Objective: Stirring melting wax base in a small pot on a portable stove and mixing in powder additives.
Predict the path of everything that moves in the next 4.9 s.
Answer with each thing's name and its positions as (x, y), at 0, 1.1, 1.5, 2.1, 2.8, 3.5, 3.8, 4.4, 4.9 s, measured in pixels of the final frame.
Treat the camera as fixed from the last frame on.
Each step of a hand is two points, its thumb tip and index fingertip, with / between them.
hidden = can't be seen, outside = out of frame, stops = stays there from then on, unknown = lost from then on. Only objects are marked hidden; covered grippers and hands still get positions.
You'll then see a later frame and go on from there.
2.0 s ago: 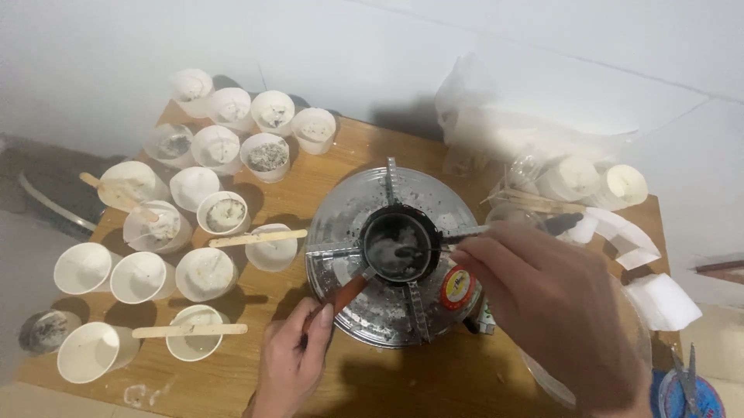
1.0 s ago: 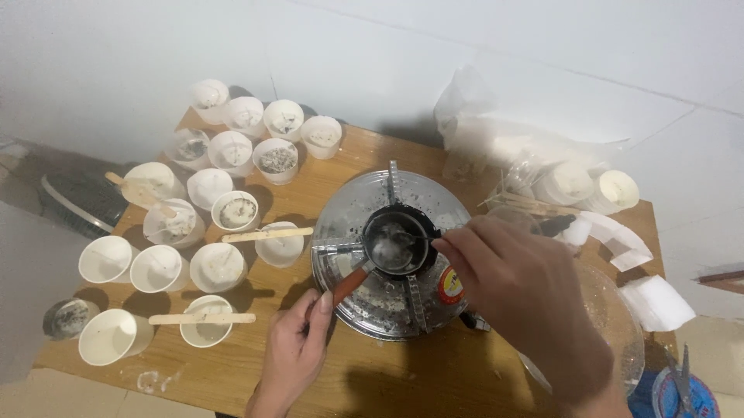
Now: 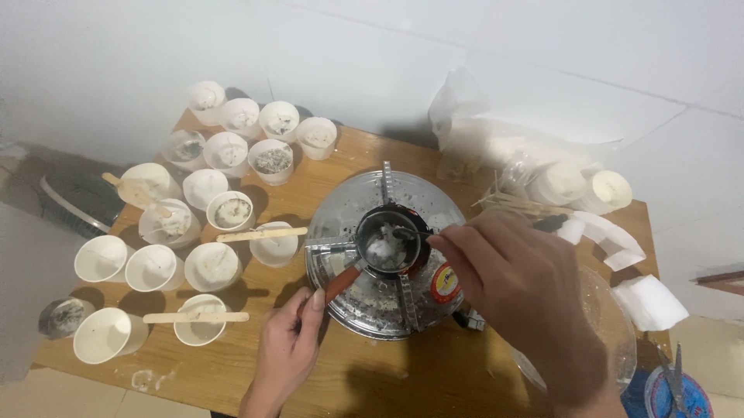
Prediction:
thin metal stirring spoon: (423, 236) (415, 240) (426, 243) (422, 237) (420, 238) (415, 234) (417, 241) (421, 240) (412, 247)
right hand: (432, 235)/(454, 248) (422, 240)/(438, 254) (446, 231)/(461, 258) (449, 225)/(461, 251) (430, 241)/(444, 256) (436, 230)/(440, 235) (430, 244)/(438, 247) (442, 242)/(444, 242) (425, 252)/(431, 259)

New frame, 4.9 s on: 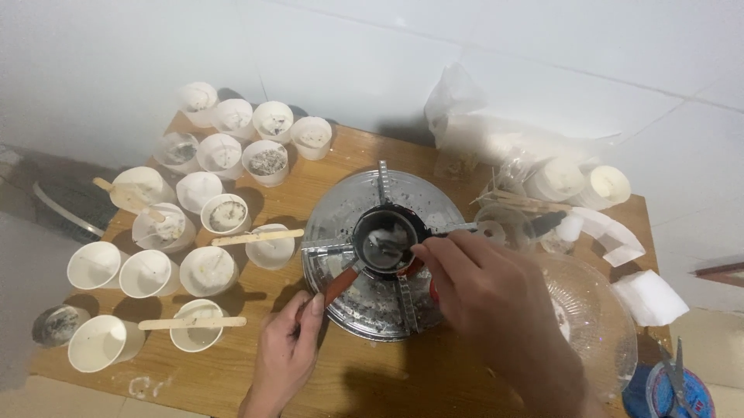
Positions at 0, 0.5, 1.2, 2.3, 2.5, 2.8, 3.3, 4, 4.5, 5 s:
thin metal stirring spoon: (409, 248) (413, 238) (407, 241) (399, 247) (406, 246) (395, 246) (396, 250) (398, 246) (395, 243) (411, 234)
right hand: (422, 253)/(429, 261) (427, 244)/(437, 252) (418, 247)/(429, 256) (408, 251)/(419, 262) (418, 250)/(426, 256) (405, 252)/(413, 255) (406, 255)/(417, 261) (408, 248)/(418, 257) (404, 248)/(415, 255) (423, 238)/(435, 248)

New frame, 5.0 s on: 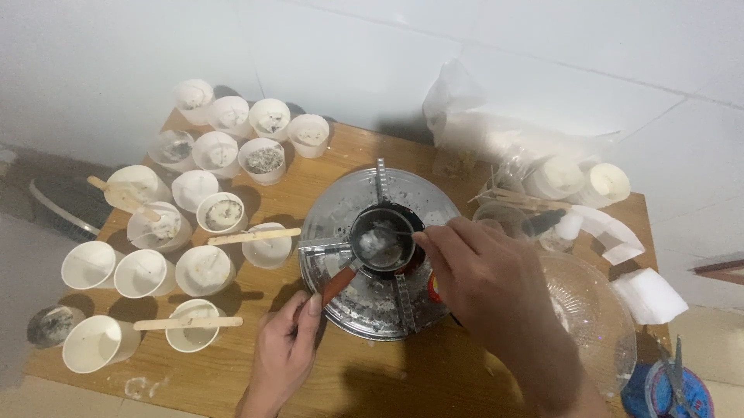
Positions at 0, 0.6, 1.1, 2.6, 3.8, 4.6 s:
right hand: (420, 237)/(432, 247) (409, 250)/(420, 257) (414, 240)/(426, 251) (404, 239)/(416, 250) (416, 238)/(428, 248) (415, 235)/(429, 247)

